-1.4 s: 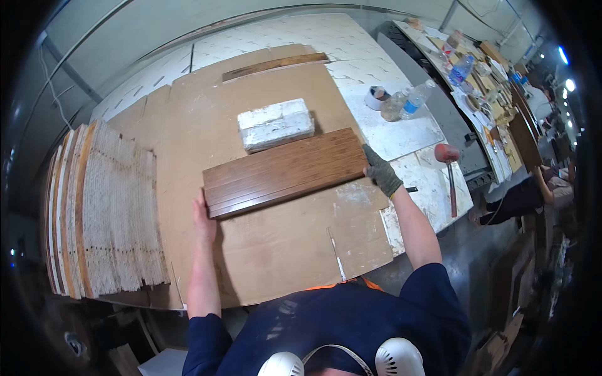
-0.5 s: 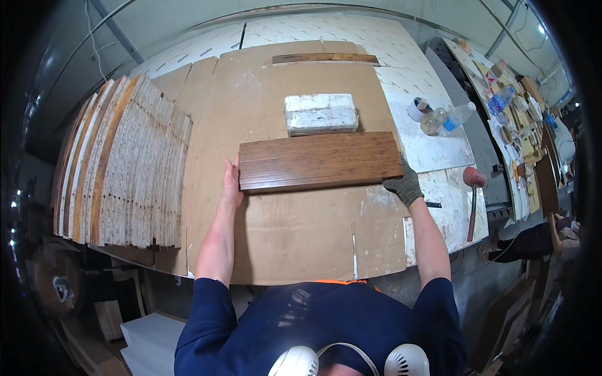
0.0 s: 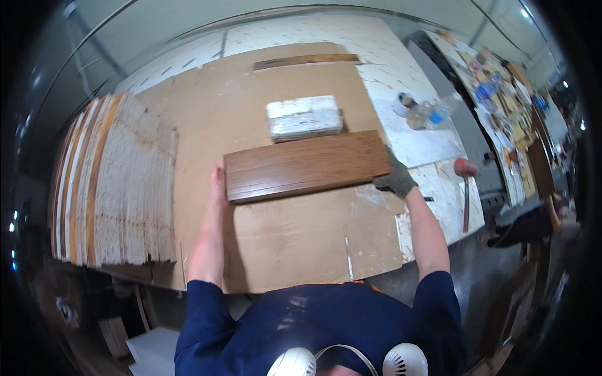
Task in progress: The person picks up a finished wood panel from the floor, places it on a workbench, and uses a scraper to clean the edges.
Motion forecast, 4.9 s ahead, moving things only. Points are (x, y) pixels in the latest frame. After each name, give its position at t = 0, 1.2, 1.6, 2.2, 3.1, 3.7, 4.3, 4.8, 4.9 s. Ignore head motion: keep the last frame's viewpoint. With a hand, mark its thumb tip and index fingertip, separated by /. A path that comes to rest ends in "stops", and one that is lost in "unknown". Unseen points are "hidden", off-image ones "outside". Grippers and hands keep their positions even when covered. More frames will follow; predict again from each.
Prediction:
left hand: (210, 164)/(226, 158) (212, 162)/(226, 157) (213, 162)/(229, 156) (212, 166)/(227, 159) (211, 180)/(228, 170) (210, 181)/(224, 171) (246, 202)/(227, 180) stops
right hand: (375, 183)/(382, 147) (384, 140)/(377, 135) (390, 140)/(379, 136) (377, 171)/(386, 147) (380, 167)/(384, 148) (373, 165)/(383, 145) (374, 184)/(384, 153) stops

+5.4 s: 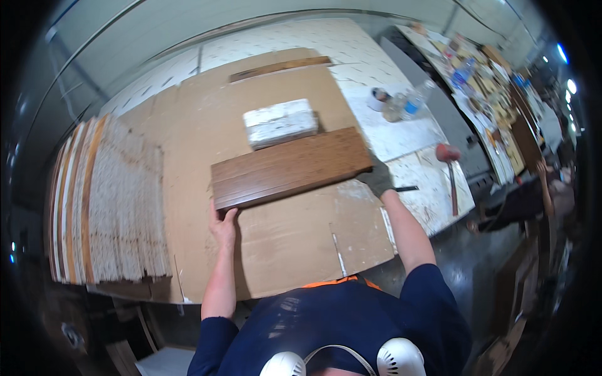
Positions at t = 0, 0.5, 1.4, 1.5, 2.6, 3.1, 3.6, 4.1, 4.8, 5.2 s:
bundle of brown wood strips: (291, 168) (295, 168) (295, 168) (294, 168) (296, 168) (366, 218) stops
left hand: (234, 211)/(217, 195) (235, 211)/(216, 196) (237, 210)/(216, 195) (237, 209)/(215, 195) (229, 197)/(211, 186) (365, 280)/(374, 264) (418, 279)/(427, 272) (461, 318)/(467, 315) (477, 360)/(476, 358) (474, 359)/(472, 359)
right hand: (357, 176)/(364, 152) (357, 180)/(369, 152) (360, 177)/(367, 153) (359, 177)/(367, 153) (416, 315)/(426, 315) (360, 357)/(362, 359) (327, 368)/(326, 370) (338, 361)/(329, 362) outside outside

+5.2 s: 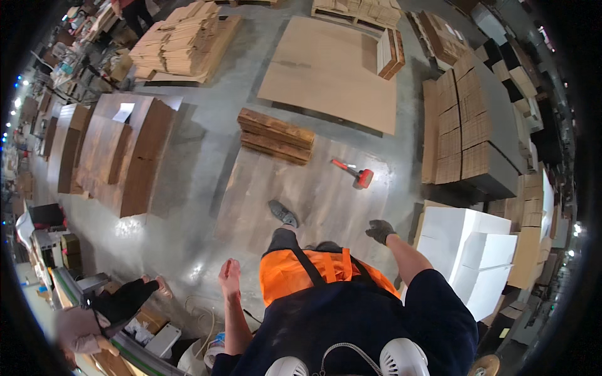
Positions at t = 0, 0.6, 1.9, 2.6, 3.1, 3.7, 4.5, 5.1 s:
bundle of brown wood strips: (277, 128) (277, 128) (282, 129) (268, 125) (226, 176) (277, 315) outside outside
left hand: (233, 263)/(234, 262) (240, 199)/(233, 207) (299, 137)/(298, 143) (282, 144)/(287, 141) (243, 196)/(253, 182) (281, 312)/(271, 291) outside outside
right hand: (366, 231)/(370, 225) (354, 180)/(357, 176) (303, 138)/(296, 136) (307, 162)/(301, 138) (296, 207)/(276, 182) (309, 283)/(287, 282) (310, 374)/(300, 368) outside

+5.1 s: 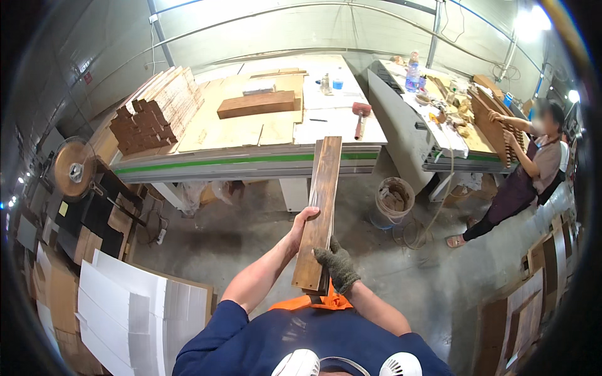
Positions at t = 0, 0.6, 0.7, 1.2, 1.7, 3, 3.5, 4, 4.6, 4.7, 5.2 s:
bundle of brown wood strips: (319, 212) (270, 129) (268, 127) (263, 130) (261, 134) (252, 125) (253, 126) (255, 128) stops
left hand: (314, 209)/(330, 218) (267, 129)/(270, 132) (265, 126)/(268, 128) (257, 130)/(267, 123) (247, 143)/(261, 123) (227, 143)/(241, 121) (229, 142)/(239, 121) (208, 135)/(200, 134) (215, 126)/(213, 127) stops
right hand: (315, 252)/(319, 238) (249, 154)/(254, 149) (246, 148)/(250, 145) (232, 143)/(233, 142) (224, 151)/(223, 155) (279, 133)/(272, 114) (280, 134)/(274, 116) (293, 136)/(308, 116) (295, 143)/(303, 121) stops

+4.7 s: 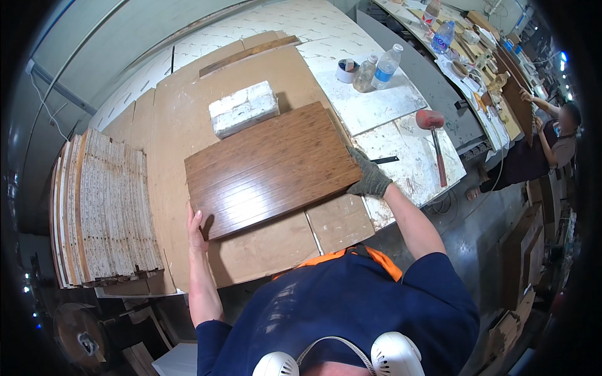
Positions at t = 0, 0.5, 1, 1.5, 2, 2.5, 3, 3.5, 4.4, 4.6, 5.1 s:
left hand: (200, 212)/(191, 200) (199, 211)/(193, 198) (196, 229)/(189, 215) (200, 225)/(195, 214) (210, 236)/(191, 219) (224, 240)/(197, 218) (227, 236)/(195, 216) (230, 236)/(201, 214) (225, 231)/(197, 203) (224, 232)/(197, 203) (220, 228)/(196, 204)
right hand: (349, 192)/(348, 147) (347, 192)/(348, 146) (346, 195)/(352, 152) (345, 194)/(351, 152) (348, 192)/(353, 153) (347, 193)/(355, 158) (349, 191)/(355, 158) (348, 190)/(356, 157) (352, 192)/(350, 145) stops

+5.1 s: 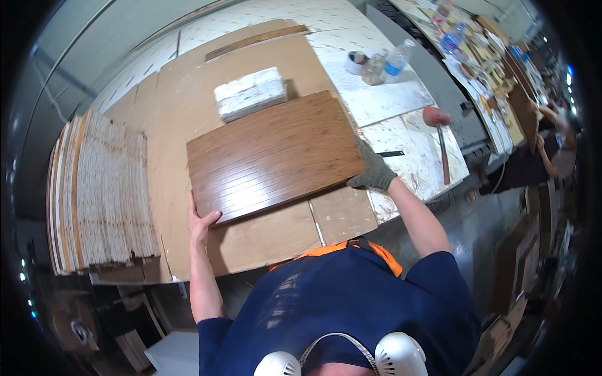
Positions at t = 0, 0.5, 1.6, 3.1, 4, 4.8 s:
left hand: (220, 214)/(197, 188) (219, 218)/(193, 194) (222, 223)/(198, 208) (412, 252)/(414, 247) (457, 305)/(459, 299) (448, 352)/(448, 346)
right hand: (350, 184)/(356, 137) (350, 185)/(361, 141) (354, 184)/(369, 154) (336, 357)/(329, 359) (368, 359)/(358, 359) outside

